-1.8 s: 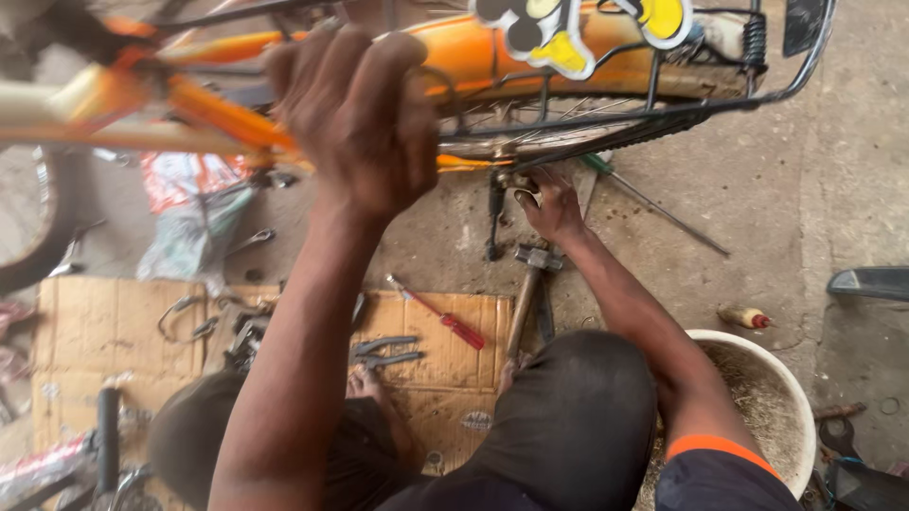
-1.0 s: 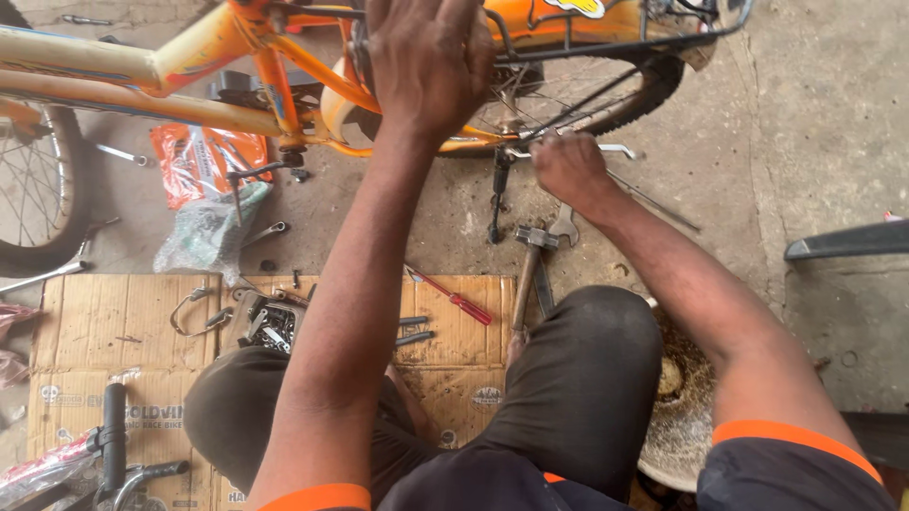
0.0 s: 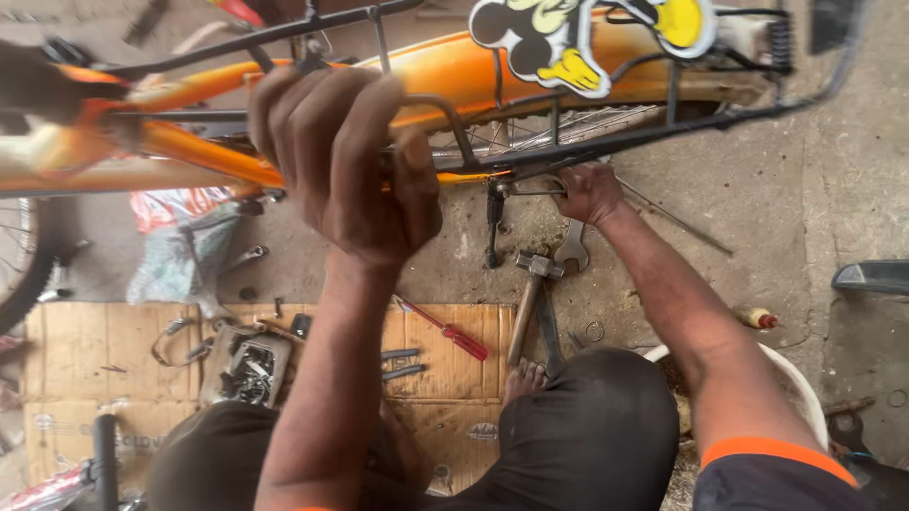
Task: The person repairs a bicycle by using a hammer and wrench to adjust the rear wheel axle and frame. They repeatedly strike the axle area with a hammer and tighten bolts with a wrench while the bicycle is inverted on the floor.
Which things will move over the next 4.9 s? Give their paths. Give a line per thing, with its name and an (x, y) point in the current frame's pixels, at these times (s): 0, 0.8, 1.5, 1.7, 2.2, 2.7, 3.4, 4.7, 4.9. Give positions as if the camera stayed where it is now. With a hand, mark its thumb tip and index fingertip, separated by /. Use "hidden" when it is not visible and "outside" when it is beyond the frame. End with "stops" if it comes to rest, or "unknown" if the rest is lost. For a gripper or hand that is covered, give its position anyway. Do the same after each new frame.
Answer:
orange and cream bicycle: (227, 149) (231, 126) (240, 152) (233, 146) (227, 137) (226, 142) (227, 142) (221, 138) (221, 134)
silver offset ring wrench: (547, 193) (585, 170) (565, 192) (580, 184) (568, 173) (577, 181) (560, 184) (563, 189) (556, 185)
left hand: (405, 154)/(406, 117) (496, 161)/(481, 161) (494, 186)/(475, 181) (496, 172)/(482, 170) (502, 172)/(474, 174) (508, 181)/(476, 176) (501, 179)/(474, 168) (509, 176)/(479, 173) (511, 180)/(475, 169)
right hand: (542, 180)/(547, 171) (569, 167)/(573, 165) (598, 193)/(580, 185) (640, 185)/(637, 158) (621, 131)/(632, 125) (677, 130)/(681, 130) (622, 118)/(622, 133) (808, 164)/(794, 155) (577, 125)/(577, 136)

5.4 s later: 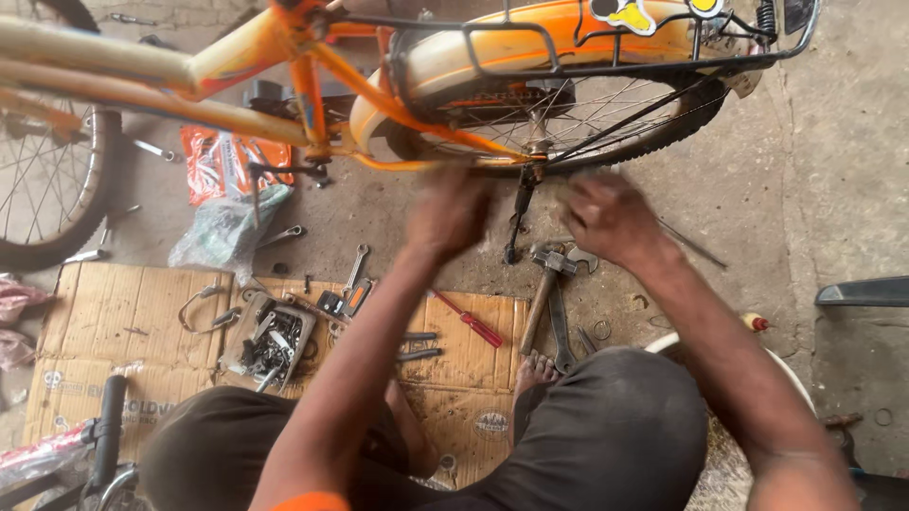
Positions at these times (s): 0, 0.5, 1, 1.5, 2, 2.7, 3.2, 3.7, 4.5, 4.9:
orange and cream bicycle: (310, 99) (350, 84) (352, 103) (339, 116) (340, 109) (330, 116) (340, 112) (337, 96) (346, 67) (346, 71)
silver offset ring wrench: (568, 213) (571, 239) stops
left hand: (477, 197)/(477, 180) (301, 181)/(294, 184) (285, 206)/(290, 217) (401, 214)/(411, 223) (294, 209)/(302, 213) (378, 220)/(386, 231) (399, 219)/(398, 225) (356, 193)/(363, 206) (323, 170)/(319, 178) (390, 145)/(384, 142)
right hand: (550, 205)/(565, 204) (520, 63)/(569, 58) (531, 121)/(603, 123) (510, 133)/(573, 131) (515, 124)/(591, 122) (504, 122)/(576, 127) (516, 118)/(569, 112) (512, 86)/(568, 87) (499, 45)/(549, 52) (499, 39)/(547, 46)

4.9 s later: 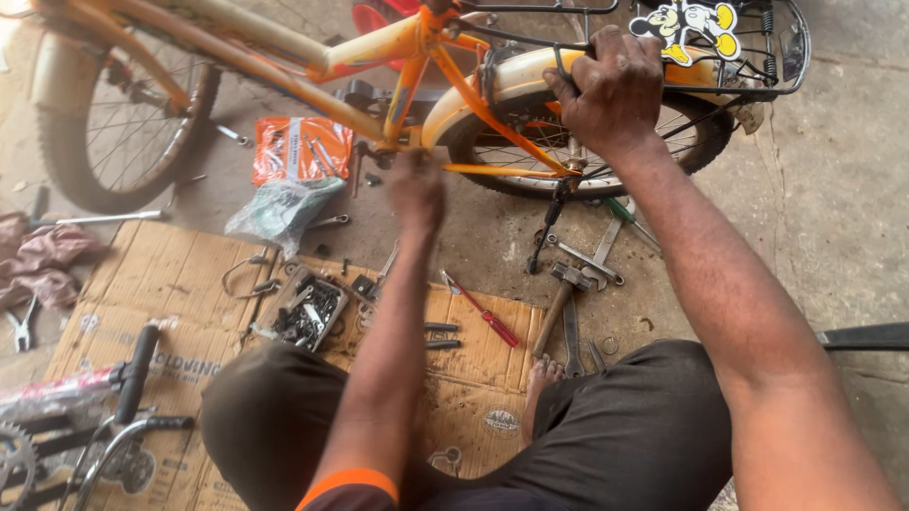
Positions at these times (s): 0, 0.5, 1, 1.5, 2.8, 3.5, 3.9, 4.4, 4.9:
orange and cream bicycle: (408, 88) (399, 107) (394, 110) (397, 107) (361, 189) (331, 283) (323, 285) (316, 290) (319, 281)
left hand: (432, 157)/(427, 155) (528, 158)/(525, 153) (533, 150)/(526, 157) (531, 147)/(526, 152) (514, 266)/(518, 254) (522, 358)/(527, 347) (521, 378)/(527, 368) (516, 385)/(521, 375) (517, 366)/(520, 355)
right hand: (546, 75)/(584, 86) (560, 105)/(603, 118) (561, 109)/(601, 119) (561, 102)/(600, 115) (665, 197)/(688, 181) (543, 247)/(535, 207) (484, 262)/(497, 251) (482, 278)/(506, 255) (565, 196)/(548, 152)

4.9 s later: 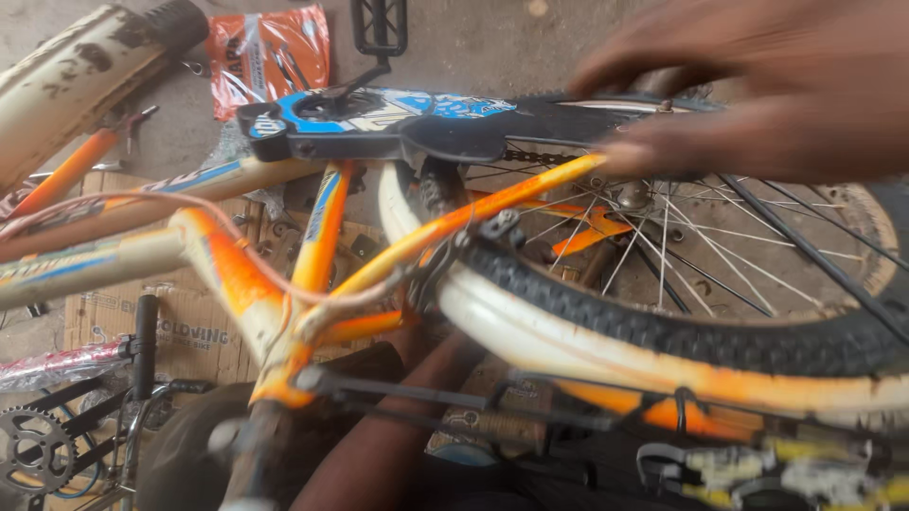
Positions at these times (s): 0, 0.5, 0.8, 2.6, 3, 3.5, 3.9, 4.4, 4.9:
orange and cream bicycle: (324, 227) (394, 88) (400, 2) (453, 16) (435, 46) (489, 70) (454, 47) outside (454, 3)
left hand: (541, 317)/(545, 304) (567, 149)/(556, 131) (438, 115)/(427, 104) (463, 119)/(449, 117) (459, 119)/(438, 113) (432, 113)/(414, 108) (429, 123)/(422, 109) (452, 143)/(436, 140) (458, 150)/(439, 135)
right hand: (619, 192)/(601, 102) (617, 172)/(644, 91) outside unknown

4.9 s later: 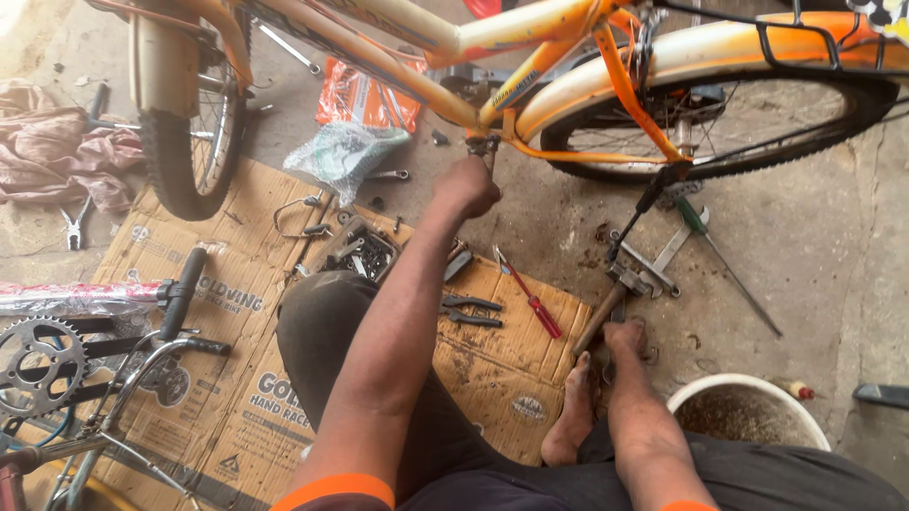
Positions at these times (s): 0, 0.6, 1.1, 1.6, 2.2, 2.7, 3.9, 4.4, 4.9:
orange and cream bicycle: (518, 82) (524, 81) (528, 82) (545, 73) (537, 91) (535, 94) (532, 85) (546, 89) (563, 81)
long flat dark spanner: (618, 319) (618, 319) (627, 327) (569, 179) (543, 155) (561, 165) (496, 173) (482, 146) (476, 102)
left hand: (495, 193)/(480, 180) (491, 194)/(479, 184) (493, 175)/(490, 172) (516, 170)/(510, 168) (505, 188)/(500, 189) (538, 198)/(532, 202) (428, 186)/(432, 184) (439, 182)/(433, 168) (458, 173)/(448, 172)
right hand: (603, 320)/(631, 316) (600, 313)/(643, 297) (619, 297)/(627, 299) (609, 196)/(599, 169) (567, 175)/(561, 161) (543, 171)/(566, 166) (493, 186)/(501, 186) (489, 141)/(497, 145) (449, 137)/(451, 133)

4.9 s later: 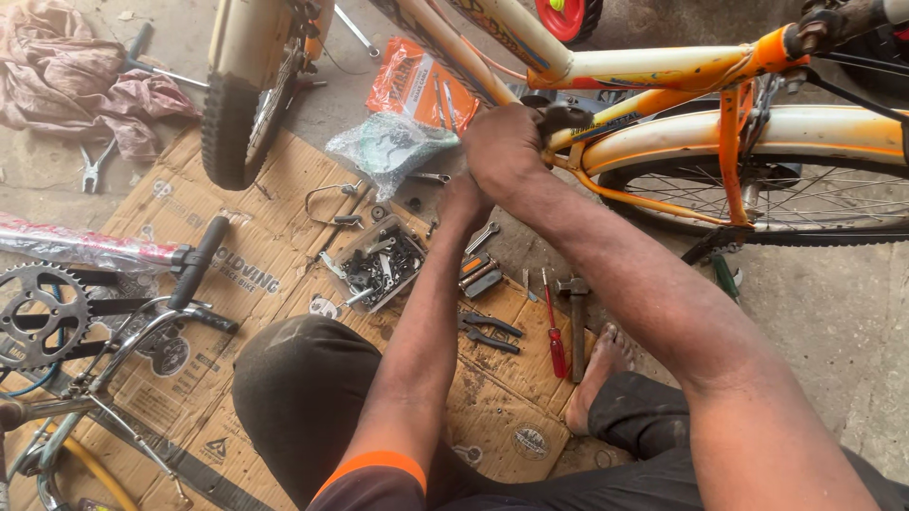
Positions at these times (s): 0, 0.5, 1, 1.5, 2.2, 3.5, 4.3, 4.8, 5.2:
orange and cream bicycle: (618, 114) (616, 110) (624, 106) (628, 103) (635, 96) (619, 91) (624, 98) (613, 96) (606, 91)
wooden-handled hammer: (577, 315) (577, 315) (573, 314) (579, 306) (621, 142) (710, 238) (625, 198) (622, 199) (727, 234)
long flat dark spanner: (543, 128) (551, 145) (533, 143) (539, 140) (537, 148) hidden (569, 152) (575, 152) (587, 161)
left hand: (492, 185)/(480, 180) (479, 142)/(487, 156) (471, 149)/(476, 159) (473, 144)/(479, 156) (481, 139)/(488, 153) (505, 116)/(505, 127) (516, 122)/(515, 135) (531, 123)/(523, 130) (520, 113)/(514, 132)
right hand: (493, 149)/(496, 145) (494, 157)/(497, 157) (557, 277)/(590, 263) (557, 294)/(578, 253) (670, 172)/(638, 113) (706, 266)/(726, 224) (618, 232)/(649, 165) (608, 230)/(645, 181) (657, 233)/(698, 213)

